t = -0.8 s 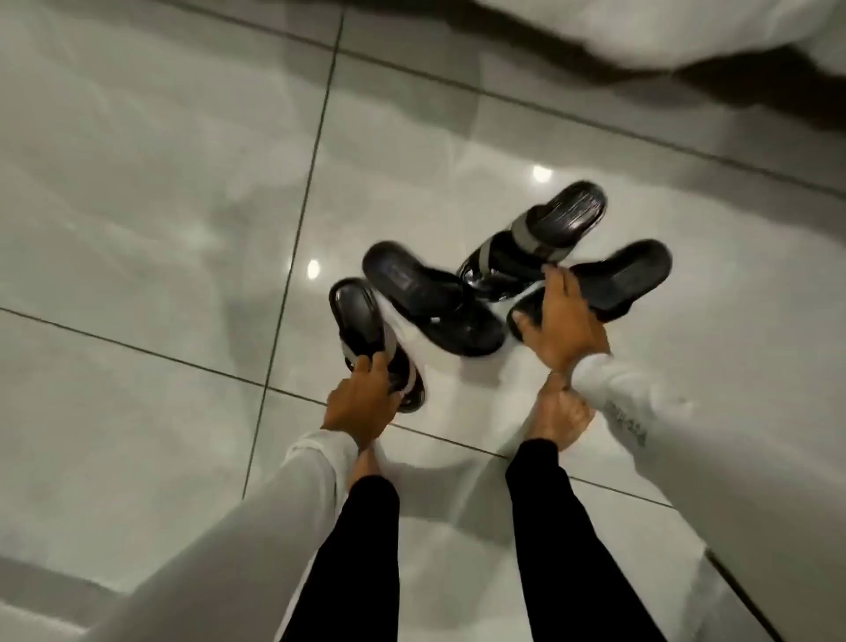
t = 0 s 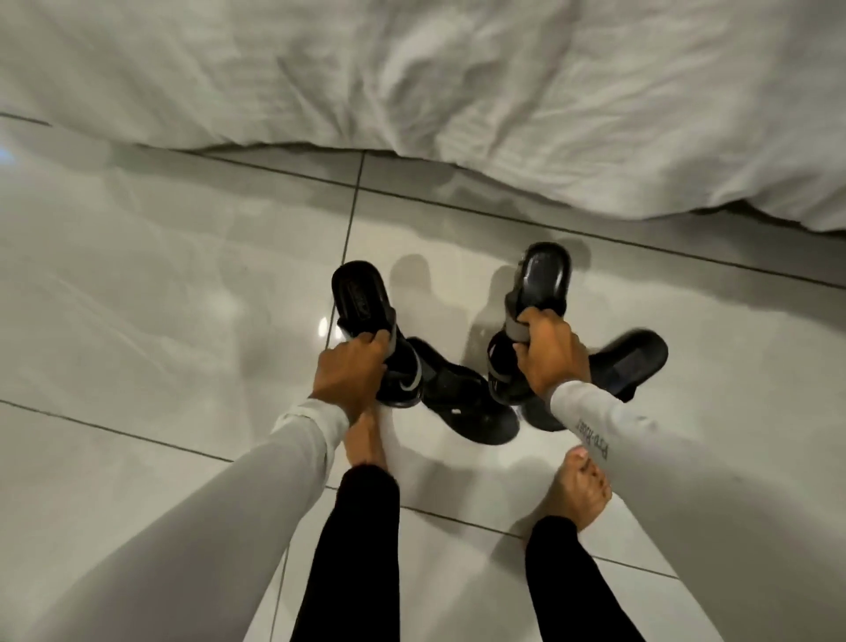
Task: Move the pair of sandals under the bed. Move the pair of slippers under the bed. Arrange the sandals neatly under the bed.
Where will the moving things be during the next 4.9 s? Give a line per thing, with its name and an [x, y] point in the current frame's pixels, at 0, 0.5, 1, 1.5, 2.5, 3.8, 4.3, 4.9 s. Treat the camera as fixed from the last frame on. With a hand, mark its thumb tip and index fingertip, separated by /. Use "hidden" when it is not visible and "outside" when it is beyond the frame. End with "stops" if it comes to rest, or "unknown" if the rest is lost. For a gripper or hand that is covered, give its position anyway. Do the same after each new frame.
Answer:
black sandal with grey straps: [374, 332] [384, 275] [377, 262] [377, 264] [377, 264] [377, 264] [377, 263] [387, 273]
black sandal with grey straps: [529, 322] [442, 268] [429, 269] [432, 272] [432, 272] [432, 272] [433, 274] [434, 284]
plain black slipper: [456, 392] [456, 392] [456, 392] [448, 392] [659, 341] [690, 341] stops
plain black slipper: [599, 377] [599, 377] [599, 377] [592, 378] [714, 361] [754, 357] stops
left hand: [381, 361]/[380, 343] [369, 272]/[374, 266] [375, 288]/[383, 264] [485, 422]/[467, 395] [680, 383]/[676, 364] [473, 343]/[471, 298] [368, 282]/[377, 273] [377, 285]/[385, 273]
right hand: [523, 345]/[522, 322] [443, 288]/[436, 261] [442, 296]/[447, 254] [586, 405]/[609, 377] [734, 402]/[736, 382] [579, 342]/[599, 297] [439, 282]/[447, 273] [437, 295]/[443, 284]

